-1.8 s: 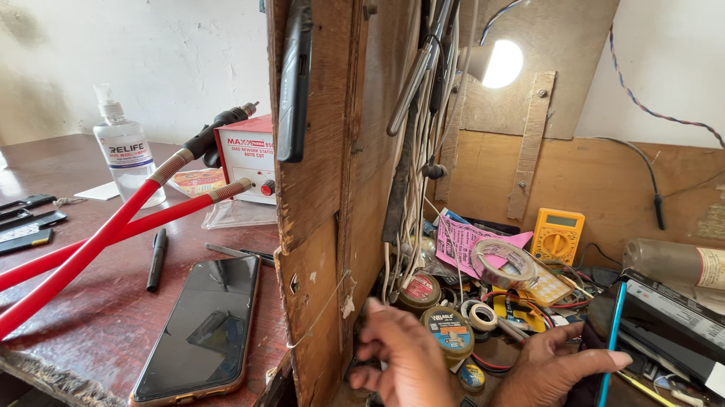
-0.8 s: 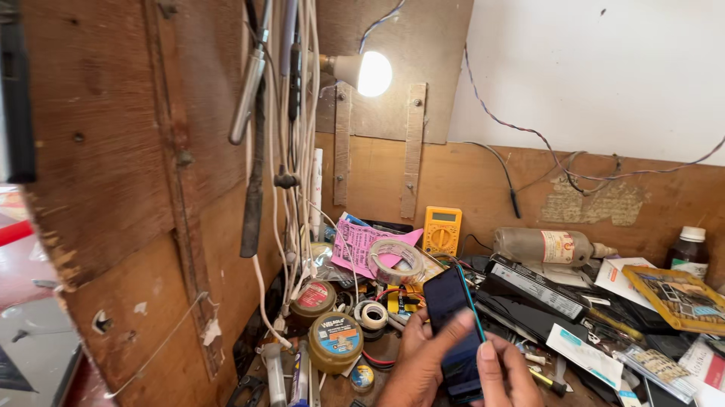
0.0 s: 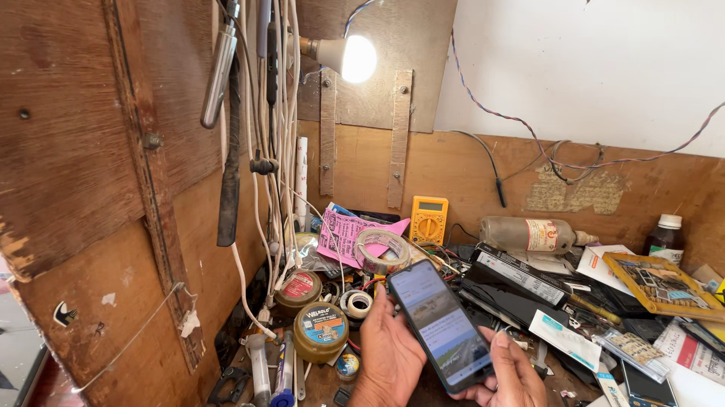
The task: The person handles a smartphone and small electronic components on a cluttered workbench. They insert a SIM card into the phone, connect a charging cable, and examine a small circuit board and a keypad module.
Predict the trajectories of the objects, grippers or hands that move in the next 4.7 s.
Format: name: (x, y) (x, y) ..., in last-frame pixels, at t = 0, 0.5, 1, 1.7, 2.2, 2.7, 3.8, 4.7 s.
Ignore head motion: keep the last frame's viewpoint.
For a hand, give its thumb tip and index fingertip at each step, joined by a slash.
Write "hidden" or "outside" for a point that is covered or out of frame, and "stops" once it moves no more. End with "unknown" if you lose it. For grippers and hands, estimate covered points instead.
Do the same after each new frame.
blue-edged smartphone: (439, 324) (429, 314) (467, 331) (462, 348) (459, 357) (431, 307) (418, 312) (427, 319)
left hand: (377, 285)/(407, 280) (355, 279)/(400, 266) (398, 292)/(446, 290) (432, 305)/(484, 329) (404, 290)/(461, 319) (365, 277)/(402, 268) (353, 275)/(400, 268) (375, 285)/(416, 280)
right hand: (505, 334)/(483, 331) (507, 325)/(465, 341) (559, 302)/(520, 309) (537, 302)/(496, 303) (523, 315)/(492, 314) (485, 327)/(467, 312) (464, 332)/(455, 319) (422, 360)/(457, 303)

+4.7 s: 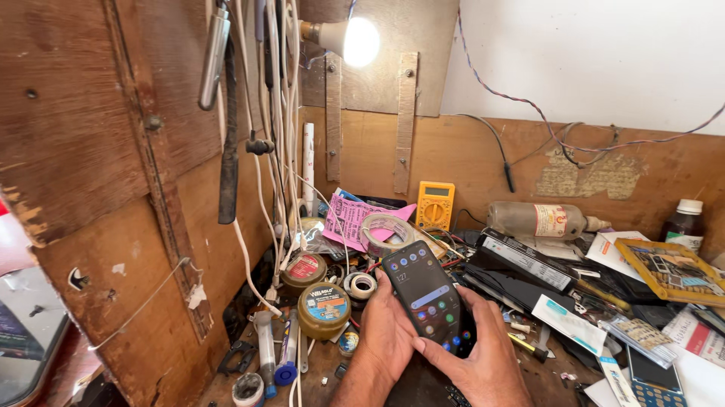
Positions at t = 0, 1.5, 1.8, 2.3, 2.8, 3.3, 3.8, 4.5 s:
blue-edged smartphone: (428, 301) (432, 299) (442, 296) (396, 304) (370, 303) (369, 307) (358, 308) (351, 353)
white charging cable: (299, 373) (299, 373) (299, 373) (299, 373) (267, 349) (266, 358) (212, 383) (324, 378)
yellow flux tub with blue label: (324, 310) (324, 310) (324, 310) (324, 310) (324, 310) (324, 312) (309, 314) (309, 314)
left hand: (377, 267)/(418, 263) (382, 257)/(424, 255) (405, 258)/(431, 270) (318, 372)/(310, 362) outside/(293, 360) (292, 392)/(276, 347) (255, 376)/(243, 332) outside/(332, 392)
right hand: (422, 340)/(458, 286) (420, 340)/(456, 290) (432, 340)/(464, 289) (393, 333)/(443, 278) (362, 333)/(422, 288) (359, 345)/(408, 301) (342, 343)/(378, 293) (386, 309)/(349, 317)

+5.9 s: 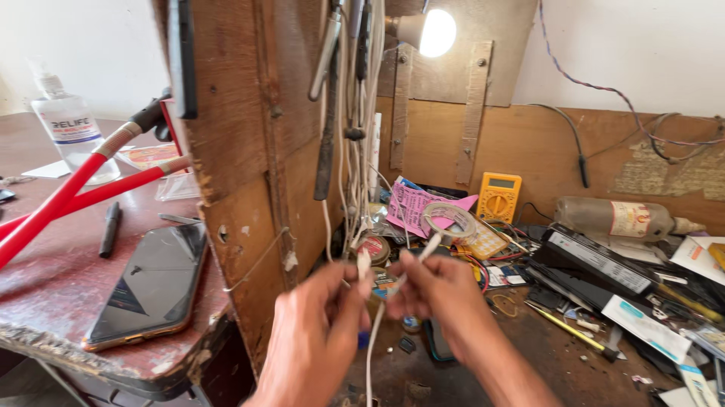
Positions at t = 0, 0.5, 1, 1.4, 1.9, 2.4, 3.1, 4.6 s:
blue-edged smartphone: (439, 339) (439, 339) (439, 339) (439, 339) (439, 339) (439, 339) (439, 339) (452, 301)
white charging cable: (375, 328) (363, 328) (374, 332) (381, 360) (373, 403) outside outside (469, 341)
small round blue and yellow jar lid: (411, 320) (411, 320) (411, 320) (411, 320) (400, 305) (388, 290) (327, 333) (329, 336)
left hand: (367, 281)/(366, 280) (318, 350)/(308, 346) (312, 350)/(308, 346) (333, 357)/(308, 334) (337, 357)/(321, 334) (333, 355)/(316, 333) (332, 355)/(311, 330) (465, 286)/(403, 239)
right hand: (409, 257)/(396, 277) (377, 209)/(369, 219) (379, 239)/(379, 241) (413, 304)/(412, 294) (408, 333)/(412, 313) (385, 312)/(394, 290) (328, 346)/(317, 334) (523, 275)/(502, 273)

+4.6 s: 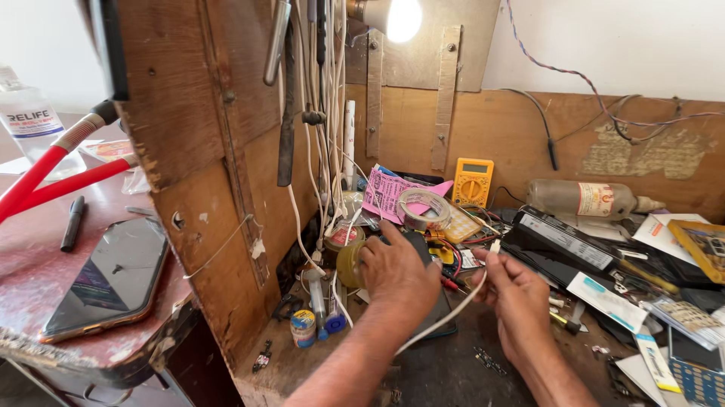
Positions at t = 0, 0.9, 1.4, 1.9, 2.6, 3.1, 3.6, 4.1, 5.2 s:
blue-edged smartphone: (424, 283) (422, 241) (421, 224) (432, 225) (430, 227) (429, 230) (431, 231) (435, 238) (432, 241)
white charging cable: (442, 321) (442, 300) (468, 320) (480, 332) (486, 345) (486, 348) (469, 342) (465, 336) (474, 353)
left hand: (437, 268)/(377, 224) (447, 248)/(372, 206) (414, 199)/(419, 200) (408, 191)/(442, 198) (414, 190)/(438, 199) (417, 193)/(435, 202) (402, 200)/(425, 205) (402, 212)/(434, 215) (399, 217)/(433, 216)
right hand: (493, 255)/(474, 255) (501, 264)/(481, 261) (506, 263)/(492, 250) (481, 267)/(475, 264) (470, 273)/(462, 282) (471, 277)/(462, 286) (489, 266)/(474, 274) (487, 270)/(472, 264) (472, 277)/(473, 269)

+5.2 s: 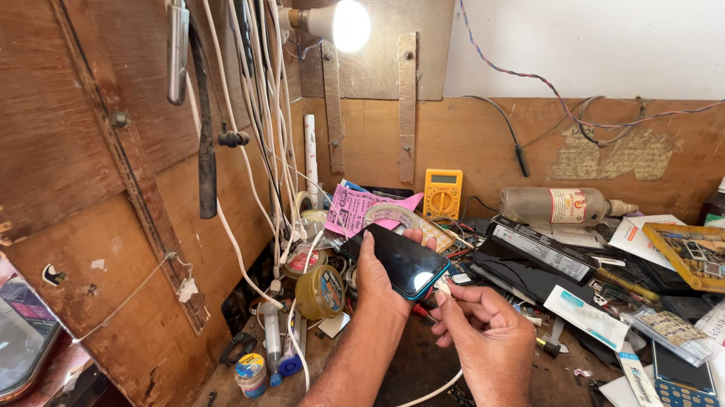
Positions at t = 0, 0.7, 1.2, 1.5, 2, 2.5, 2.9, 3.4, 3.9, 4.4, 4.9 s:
white charging cable: (446, 386) (440, 397) (439, 399) (431, 371) (436, 370) (449, 379) (465, 385) (466, 387) (468, 391) (456, 399) (456, 402)
left hand: (365, 235)/(401, 232) (364, 228)/(395, 232) (366, 228)/(389, 234) (358, 224)/(392, 227) (381, 227)/(420, 227) (367, 226)/(410, 226) (358, 233)/(405, 228) (356, 231)/(401, 228) (357, 229)/(402, 234) (353, 234)/(395, 236) (357, 233)/(403, 243)
right hand: (441, 300)/(442, 289) (433, 310)/(430, 302) (431, 312)/(430, 306) (450, 295)/(454, 281) (456, 294)/(455, 277) (447, 296)/(442, 290) (449, 292)/(440, 298) (447, 294)/(439, 304) (438, 307)/(435, 320) (429, 308)/(428, 305) (431, 309)/(430, 308)

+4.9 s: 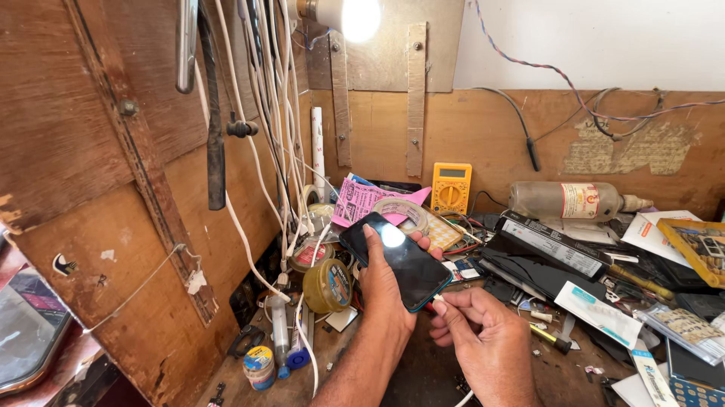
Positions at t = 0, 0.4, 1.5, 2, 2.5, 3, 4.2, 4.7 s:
blue-edged smartphone: (399, 260) (413, 257) (411, 281) (417, 285) (415, 300) (432, 293) (401, 261) (390, 256)
white charging cable: (467, 398) (469, 381) (430, 381) (430, 381) (430, 381) (430, 381) (430, 381) (441, 363)
left hand: (365, 227)/(411, 237) (374, 231)/(411, 229) (396, 233)/(435, 233) (390, 250)/(432, 247) (389, 255)/(427, 254) (389, 257)/(430, 256) (369, 228)/(406, 234) (364, 230)/(391, 229)
right hand: (439, 304)/(438, 303) (460, 292)/(457, 288) (432, 293)/(438, 278) (423, 306)/(430, 287) (415, 313)/(420, 298) (431, 314)/(442, 289) (486, 310)/(496, 314) (464, 301)/(470, 307)

